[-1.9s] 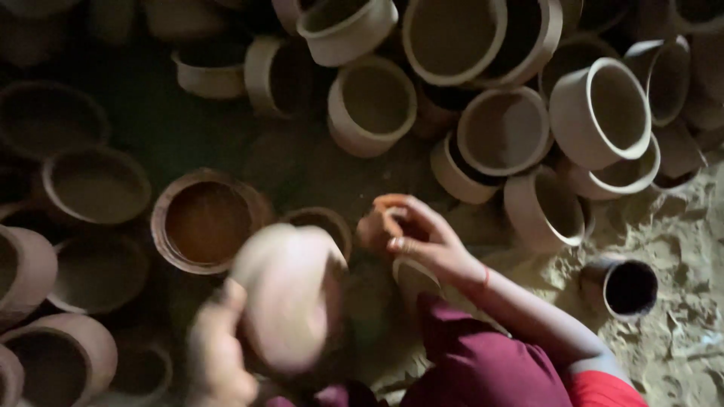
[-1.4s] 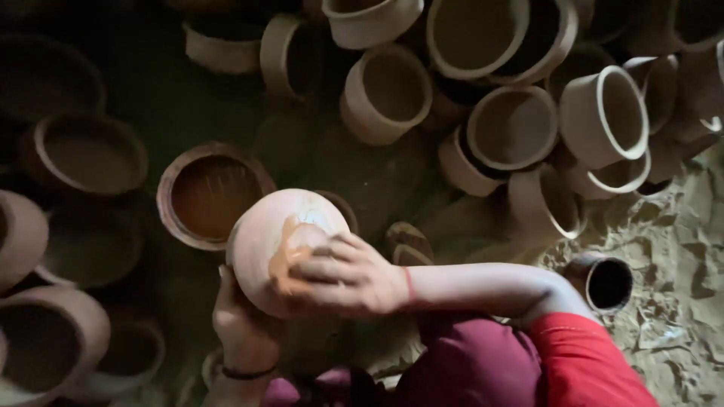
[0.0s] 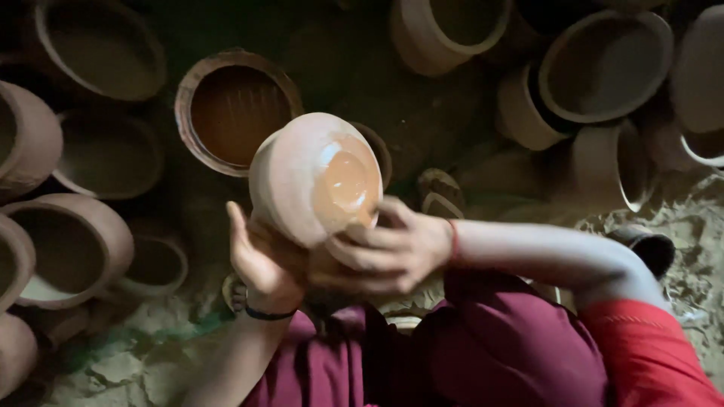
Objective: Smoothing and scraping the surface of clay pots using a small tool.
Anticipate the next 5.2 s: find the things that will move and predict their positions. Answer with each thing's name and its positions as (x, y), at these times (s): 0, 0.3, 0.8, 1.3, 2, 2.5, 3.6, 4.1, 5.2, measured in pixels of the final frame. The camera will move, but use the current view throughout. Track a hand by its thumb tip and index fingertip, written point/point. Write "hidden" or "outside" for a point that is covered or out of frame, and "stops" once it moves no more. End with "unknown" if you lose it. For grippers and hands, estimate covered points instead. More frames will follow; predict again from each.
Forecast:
small slip-soaked orange sponge: (330, 262) (379, 143) (352, 106) (354, 225) (377, 201) (382, 151) (330, 179) (353, 150) (357, 248)
small round-bottomed clay pot: (316, 181) (310, 193) (314, 193) (314, 179) (314, 194) (325, 210) (345, 224) (366, 223) (359, 210)
left hand: (228, 205)/(282, 175) (192, 222)/(269, 182) (241, 232)/(284, 193) (242, 205)/(276, 177) (290, 236)/(278, 200) (255, 222)/(283, 203) (275, 203)/(352, 181) (297, 208)/(377, 196) (288, 201)/(369, 209)
right hand: (353, 250)/(330, 254) (378, 153)/(371, 129) (350, 121)/(330, 90) (380, 241)/(353, 234) (397, 220)/(368, 216) (394, 194)/(368, 184) (354, 211)/(320, 198) (358, 177)/(333, 163) (384, 265)/(355, 263)

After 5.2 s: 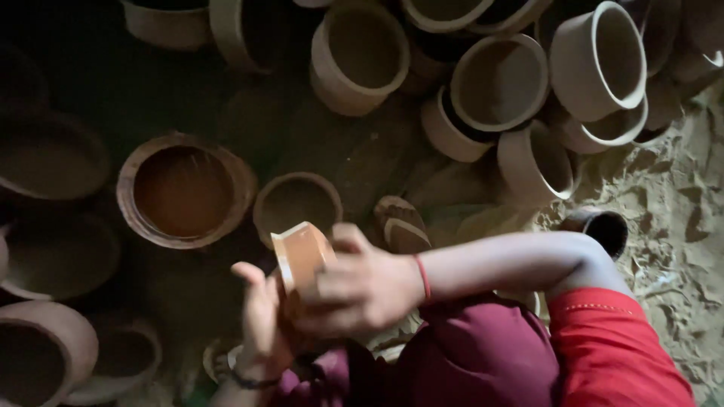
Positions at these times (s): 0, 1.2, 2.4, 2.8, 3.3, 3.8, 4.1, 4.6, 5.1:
small slip-soaked orange sponge: (299, 305) (281, 212) (292, 318) (322, 209) (368, 150) (254, 235) (341, 193) (302, 176) (278, 207)
small round-bottomed clay pot: (305, 266) (303, 274) (282, 258) (321, 279) (286, 230) (275, 230) stops
left hand: (233, 275)/(314, 263) (245, 282)/(313, 261) (230, 281)/(300, 243) (248, 311)/(321, 287) (260, 212)/(296, 199) (369, 349)/(362, 346) (339, 347)/(335, 346) (334, 336)/(331, 331) (282, 307)/(247, 289)
right hand: (329, 315)/(298, 320) (288, 235)/(267, 225) (341, 326)/(303, 310) (328, 206)/(320, 207) (373, 153)/(361, 139) (283, 242)/(260, 227) (365, 205)/(338, 204) (323, 199)/(293, 188) (300, 228)/(281, 208)

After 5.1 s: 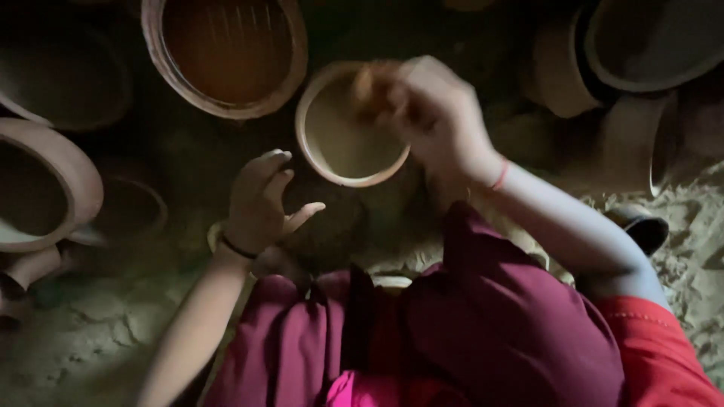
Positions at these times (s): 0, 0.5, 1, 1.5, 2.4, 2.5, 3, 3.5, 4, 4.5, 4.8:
small slip-soaked orange sponge: (373, 90) (432, 140) (495, 79) (511, 82) (529, 102) (528, 102) (433, 64) (358, 56) (279, 48) (198, 40) (192, 35)
small round-bottomed clay pot: (353, 124) (337, 133) outside outside outside stops
small round-bottomed clay pot: hidden hidden hidden hidden outside outside outside (298, 237) (285, 215) stops
left hand: (317, 208)/(288, 175) (322, 191)/(333, 180) (64, 110)/(58, 102) outside outside outside outside (273, 242)/(275, 222) (308, 218)/(293, 225) stops
right hand: (387, 129)/(379, 93) (472, 152)/(446, 131) (502, 103)/(487, 72) (537, 107)/(524, 86) (548, 130)/(537, 103) (548, 131)/(537, 105) (441, 96)/(435, 39) (238, 62)/(241, 65) (225, 58)/(199, 49) (216, 70)/(194, 54) (212, 68)/(192, 45)

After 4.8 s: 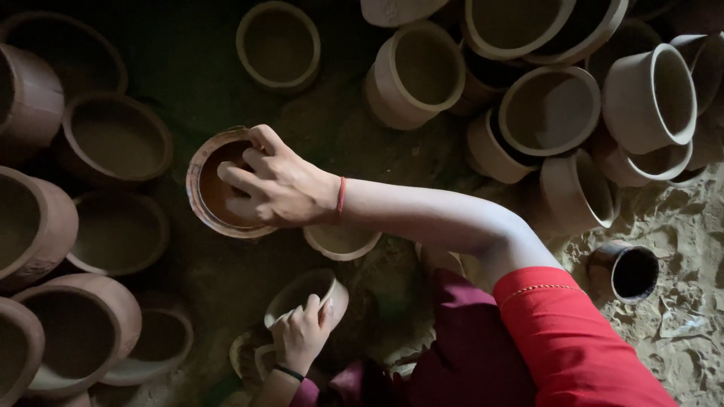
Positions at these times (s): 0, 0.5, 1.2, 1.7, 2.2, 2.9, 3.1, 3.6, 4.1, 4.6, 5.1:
small slip-soaked orange sponge: (238, 192) (236, 186) (320, 161) (319, 230) (349, 244) (317, 284) (305, 154) (336, 298) (358, 214) (269, 161) (328, 287)
small round-bottomed clay pot: (307, 304) (306, 304) (313, 307) (299, 239) (298, 237) (282, 222) (294, 231) (292, 243) (286, 225) (293, 237) (308, 234)
left hand: (329, 302)/(316, 310) (329, 301)/(316, 310) (304, 313)/(297, 306) (198, 266)/(263, 233) (199, 273)/(260, 231) (189, 279)/(250, 230) (205, 292)/(258, 247) (219, 274)/(253, 240) (215, 267)/(243, 237) (184, 287)/(255, 233) (240, 258)/(298, 225)
right hand: (250, 208)/(238, 198) (242, 222)/(234, 208) (332, 182)/(320, 145) (348, 259)/(321, 242) (365, 260)/(346, 259) (332, 277)/(310, 282) (327, 208)/(302, 175) (341, 287)/(325, 298) (357, 229)/(351, 206) (300, 179)/(261, 167) (342, 300)/(315, 300)

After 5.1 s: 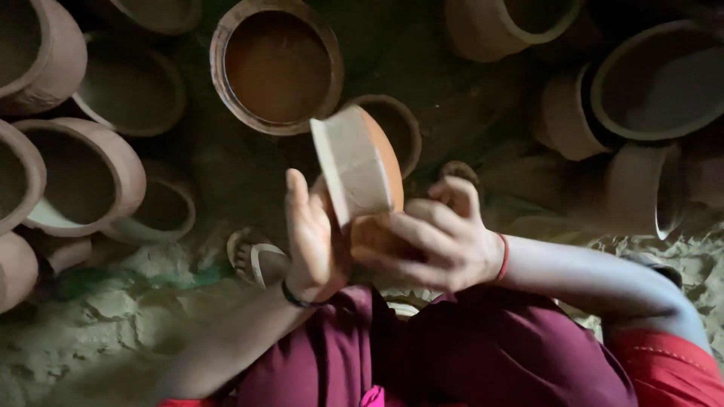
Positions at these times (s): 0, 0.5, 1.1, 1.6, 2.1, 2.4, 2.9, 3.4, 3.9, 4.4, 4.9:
small slip-soaked orange sponge: (377, 237) (352, 247) (391, 129) (395, 158) (377, 234) (381, 237) (366, 255) (370, 248) (370, 260) (366, 256) (366, 247)
small round-bottomed clay pot: (358, 170) (363, 190) (380, 206) (382, 214) (364, 211) (367, 215) (369, 199) (374, 202) stops
left hand: (278, 175)/(348, 157) (286, 173)/(367, 169) (322, 183)/(381, 183) (321, 187)/(395, 189) (304, 181)/(377, 182) (309, 182)/(379, 181) (301, 179)/(382, 185) (304, 181)/(383, 197) (312, 168)/(394, 183) (319, 175)/(390, 178) (317, 175)/(385, 180)
right hand: (386, 255)/(361, 248) (379, 250)/(352, 241) (405, 151)/(375, 138) (404, 181)/(377, 169) (409, 245)/(387, 229) (397, 251)/(380, 238) (405, 266)/(377, 258) (391, 267)/(374, 266) (395, 272)/(378, 272) (399, 262)/(375, 261) (400, 268)/(379, 253)

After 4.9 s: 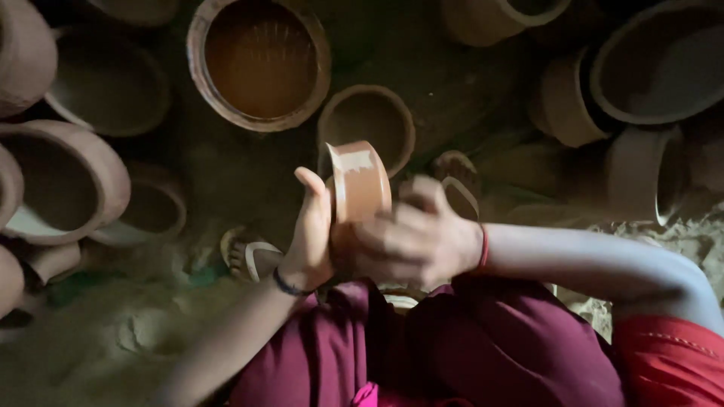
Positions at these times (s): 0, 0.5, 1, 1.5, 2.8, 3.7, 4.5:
small slip-soaked orange sponge: (348, 243) (349, 248) (446, 75) (418, 78) (380, 199) (448, 125) (481, 112)
small round-bottomed clay pot: (360, 198) (358, 200) (352, 178) (358, 137) (358, 137) (351, 136) hidden
left hand: (296, 172)/(367, 173) (298, 164)/(376, 173) (307, 177)/(370, 162) (409, 228)/(410, 198) (366, 273)/(365, 264) (349, 193)/(346, 186) outside
right hand: (385, 262)/(362, 248) (383, 252)/(360, 248) (455, 86)/(446, 54) (411, 92)/(416, 64) (399, 210)/(374, 190) (481, 132)/(452, 128) (521, 127)/(487, 102)

